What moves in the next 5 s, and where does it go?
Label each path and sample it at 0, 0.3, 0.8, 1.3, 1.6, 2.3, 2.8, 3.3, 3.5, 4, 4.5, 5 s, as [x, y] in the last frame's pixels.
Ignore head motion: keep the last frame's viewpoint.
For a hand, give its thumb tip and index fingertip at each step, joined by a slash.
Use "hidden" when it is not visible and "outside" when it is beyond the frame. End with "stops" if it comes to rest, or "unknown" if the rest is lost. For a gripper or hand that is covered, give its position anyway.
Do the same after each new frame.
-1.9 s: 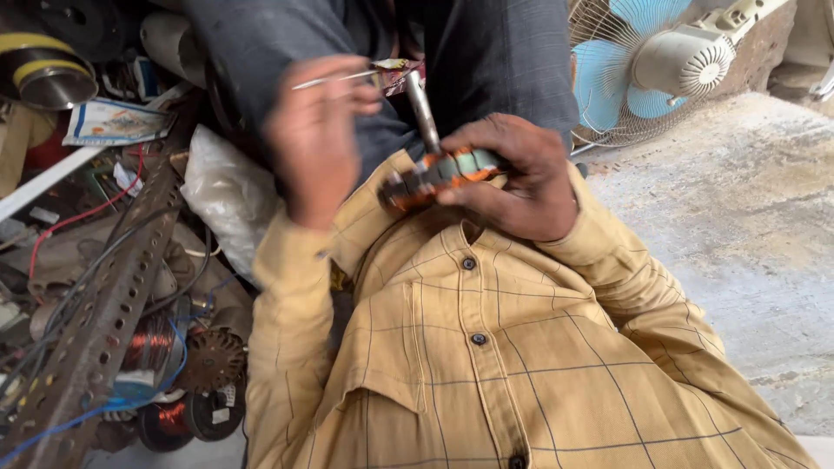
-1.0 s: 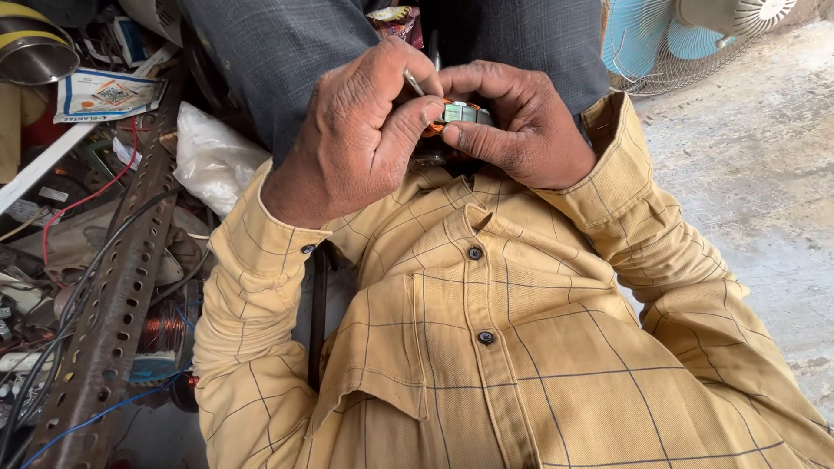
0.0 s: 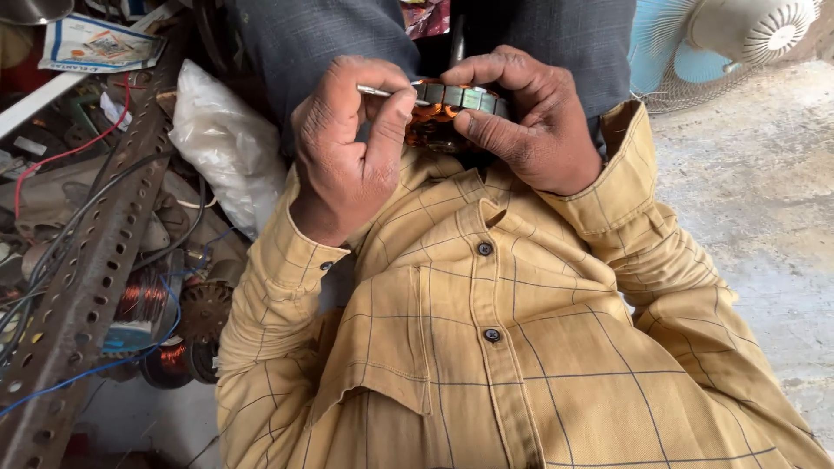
fan motor stator with copper windings and shaft: [450, 111] [452, 110] [453, 102] [428, 93] [437, 87] [431, 78] [435, 74] [439, 80] [499, 58] [536, 45] [552, 54] [574, 110]
thin metal pick tool: [388, 95] [358, 20] outside hidden hidden hidden hidden hidden hidden hidden hidden hidden
left hand: [402, 90]/[391, 89] [431, 122]/[422, 123] [425, 135]/[436, 125] unknown
right hand: [460, 122]/[453, 87] [457, 124]/[452, 89] [447, 105]/[439, 77] [435, 73]/[421, 40] [445, 67]/[432, 32] [448, 51]/[437, 20] [448, 44]/[437, 11] [452, 78]/[448, 27] [535, 75]/[540, 9] [560, 42]/outside [584, 51]/outside [590, 113]/[602, 68]

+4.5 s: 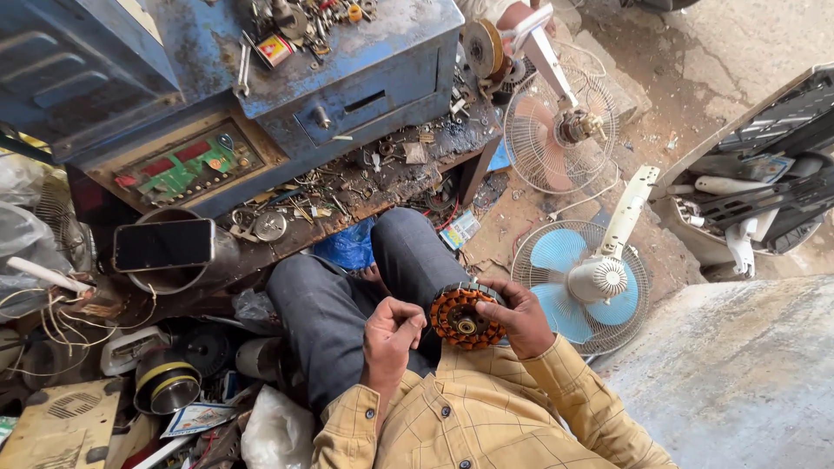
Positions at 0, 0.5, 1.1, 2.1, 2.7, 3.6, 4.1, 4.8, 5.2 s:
fan motor stator with copper windings and shaft: [468, 317] [470, 322] [470, 325] [469, 347] [467, 344] [432, 306] [347, 329] [352, 353] [310, 361]
left hand: [420, 316]/[418, 314] [452, 314]/[455, 301] [452, 330]/[467, 322] [462, 350]/[461, 325] [444, 345]/[453, 335] [461, 335]/[403, 272] [283, 355]/[369, 283] [281, 361]/[377, 312] [243, 390]/[302, 337]
right hand: [480, 308]/[477, 285] [488, 326]/[482, 306] [476, 339]/[478, 323] [469, 362]/[475, 339] [463, 358]/[468, 330] [438, 305]/[436, 271] [473, 303]/[471, 277] [516, 262]/[529, 237] [583, 231]/[603, 207]

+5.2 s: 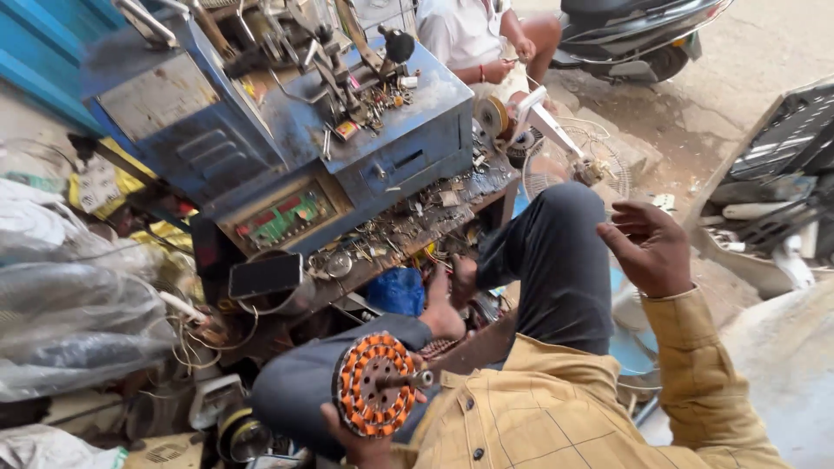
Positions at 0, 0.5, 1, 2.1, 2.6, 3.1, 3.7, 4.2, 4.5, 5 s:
fan motor stator with copper windings and shaft: [375, 384] [391, 403] [407, 378] [508, 313] [500, 300] [497, 297] [509, 307] [457, 287] [454, 280] [467, 307]
left hand: [320, 409]/[366, 365] [498, 256]/[501, 262] [360, 393]/[403, 345] [521, 344]/[492, 272] [502, 332]/[493, 260] unknown
right hand: [599, 230]/[611, 210] [561, 258]/[573, 238] [532, 252]/[543, 229] [559, 264]/[565, 242] [510, 304]/[510, 268] [517, 301]/[514, 271] [540, 294]/[539, 276] [583, 281]/[591, 253] [567, 271]/[570, 249] [489, 301]/[484, 298]

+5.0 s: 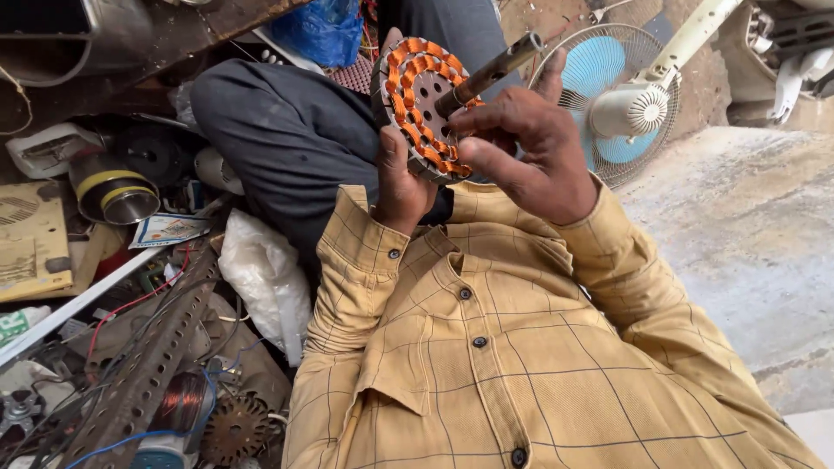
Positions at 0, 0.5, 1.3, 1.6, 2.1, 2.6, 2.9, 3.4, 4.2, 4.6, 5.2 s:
fan motor stator with copper windings and shaft: [427, 109] [435, 112] [463, 128] [476, 156] [477, 152] [479, 161] [477, 166] [477, 166] [477, 166] [477, 166] [490, 168]
left hand: [379, 123]/[432, 84] [392, 134]/[426, 88] [434, 119]/[458, 97] [439, 150]/[457, 140] [491, 209]/[495, 115] [515, 131]/[521, 97] [576, 118]/[586, 106] [508, 131]/[506, 118] [509, 118]/[504, 108] [509, 147]/[472, 70] [501, 214]/[500, 108]
right hand: [470, 143]/[463, 133] [489, 142]/[493, 136] [499, 193]/[518, 122] [491, 167]/[494, 117] [481, 153]/[480, 118] [590, 88]/[581, 86] [636, 82]/[614, 69] [516, 129]/[510, 122] [523, 117]/[520, 120] [530, 106]/[524, 107] [531, 111]/[528, 115]

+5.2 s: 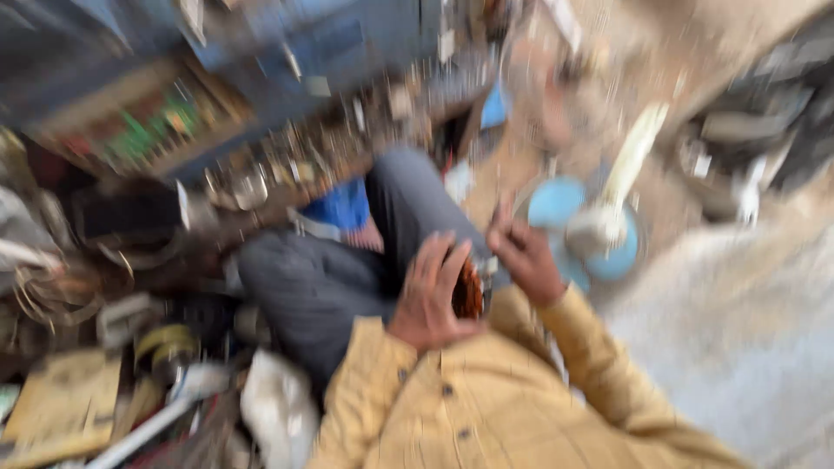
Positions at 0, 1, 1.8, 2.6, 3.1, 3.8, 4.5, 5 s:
fan motor stator with copper windings and shaft: [467, 287] [448, 289] [439, 301] [452, 292] [463, 286] [455, 290] [459, 281] [447, 294]
left hand: [485, 325]/[460, 240] [461, 292]/[468, 278] [429, 291]/[427, 283] [457, 289]/[457, 268] [486, 297]/[481, 261] [445, 287]/[442, 269] [483, 285]/[487, 271] [431, 279]/[429, 270]
right hand: [492, 239]/[492, 243] [486, 273]/[492, 275] [487, 277]/[494, 278] [487, 278]/[490, 282] [497, 280]/[493, 278] [483, 285]/[478, 272] [493, 287]/[494, 285] [500, 271]/[504, 275]

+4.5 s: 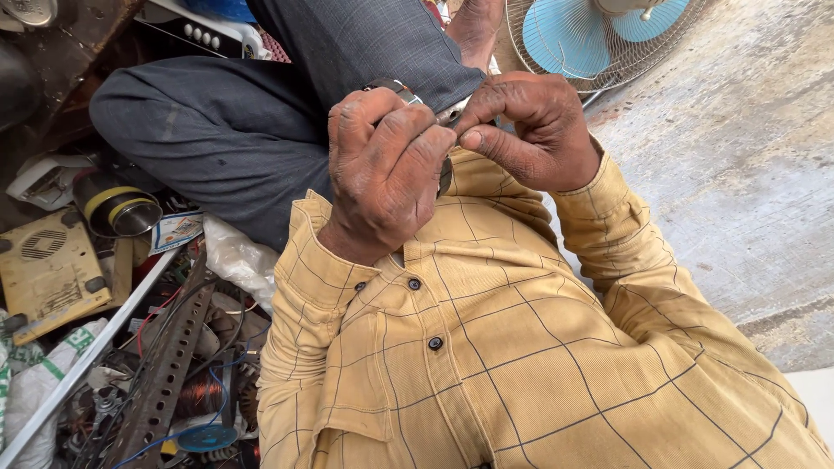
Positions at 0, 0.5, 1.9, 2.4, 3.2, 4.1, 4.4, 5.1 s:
left hand: [446, 142]/[449, 126] [369, 139]/[360, 132] [422, 141]/[417, 129] [338, 158]/[334, 151] [419, 180]/[422, 158] [422, 172]/[413, 162] [402, 175]/[390, 165] [397, 170]/[384, 167]
right hand: [463, 138]/[465, 132] [476, 103]/[482, 105] [446, 122]/[445, 119] [456, 120]/[454, 109] [441, 208]/[441, 184] [457, 170]/[470, 159] [468, 138]/[482, 127] [471, 140]/[473, 121]

